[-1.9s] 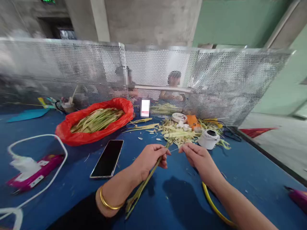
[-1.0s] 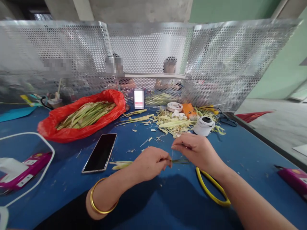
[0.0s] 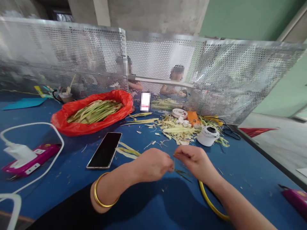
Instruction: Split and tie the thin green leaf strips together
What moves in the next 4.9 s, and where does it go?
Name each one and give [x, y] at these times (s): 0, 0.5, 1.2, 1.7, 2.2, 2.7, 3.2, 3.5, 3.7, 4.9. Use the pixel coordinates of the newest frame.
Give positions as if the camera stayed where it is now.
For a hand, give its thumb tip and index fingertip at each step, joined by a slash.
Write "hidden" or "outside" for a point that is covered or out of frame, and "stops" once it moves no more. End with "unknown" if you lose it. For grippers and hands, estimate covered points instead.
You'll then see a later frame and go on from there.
bundle of thin green leaf strips: [134, 154] [125, 158] [128, 161] [133, 155] [129, 162] [134, 154] [123, 163] [130, 162] [131, 155] [139, 185]
thin pale tying thread: [174, 162] [166, 152] hidden hidden [168, 152] [177, 168] hidden hidden hidden hidden
left hand: [169, 169]/[169, 175] [163, 143]/[165, 150] [164, 149]/[163, 156] [172, 157]/[175, 165] [164, 146]/[167, 152] [170, 171]/[172, 180] [165, 145]/[167, 152] [166, 155]/[166, 161] [166, 164]/[166, 170] [168, 155]/[168, 159]
right hand: [175, 154]/[177, 161] [170, 160]/[167, 165] [165, 166]/[165, 177] [178, 147]/[180, 151] [170, 165]/[168, 175] [179, 150]/[181, 159] [177, 150]/[174, 156] [170, 161]/[170, 171] [175, 153]/[174, 163] [166, 156]/[167, 167]

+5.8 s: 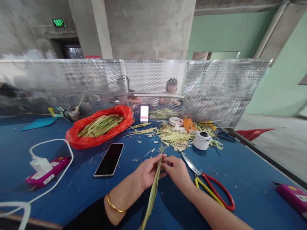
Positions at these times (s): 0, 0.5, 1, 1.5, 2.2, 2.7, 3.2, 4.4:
bundle of thin green leaf strips: [154, 188] [156, 196] [156, 197] [155, 194] [153, 194] [152, 191] [151, 188] [153, 187]
thin pale tying thread: hidden [163, 161] [162, 162] [161, 163] [160, 160] [157, 157] [156, 157] [159, 161]
left hand: [161, 155]/[165, 156] [161, 162]/[163, 163] [163, 168]/[161, 162] [158, 165]/[159, 166] [160, 163]/[161, 168] [160, 162]/[160, 165] [160, 161]/[158, 164] [160, 162]/[161, 162]
right hand: [162, 163]/[162, 170] [165, 160]/[167, 165] [162, 163]/[164, 166] [165, 165]/[159, 163] [160, 158]/[160, 157] [158, 154]/[156, 153] [155, 154]/[152, 153] [160, 164]/[164, 169]

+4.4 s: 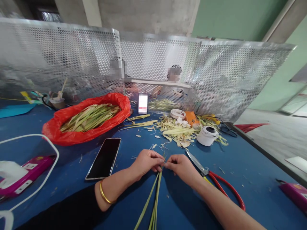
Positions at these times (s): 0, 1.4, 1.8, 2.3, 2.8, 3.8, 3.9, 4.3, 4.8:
bundle of thin green leaf strips: [157, 190] [154, 191] [154, 190] [155, 189] [155, 189] [157, 188] [157, 187] [156, 186] [155, 183]
thin pale tying thread: [163, 160] hidden hidden hidden [163, 162] [162, 151] [163, 151] [162, 151] [163, 154]
left hand: [165, 161]/[165, 161] [158, 158]/[160, 159] [161, 159]/[163, 161] [161, 158]/[164, 161] [156, 156]/[157, 160] [161, 152]/[160, 157] [162, 150]/[160, 156] [162, 153]/[159, 159] [162, 155]/[159, 159]
right hand: [164, 163]/[169, 169] [166, 162]/[160, 156] [165, 161]/[161, 161] [166, 159]/[165, 161] [172, 167]/[171, 168] [164, 159]/[166, 163] [165, 158]/[167, 162] [165, 159]/[167, 165] [166, 156]/[168, 162]

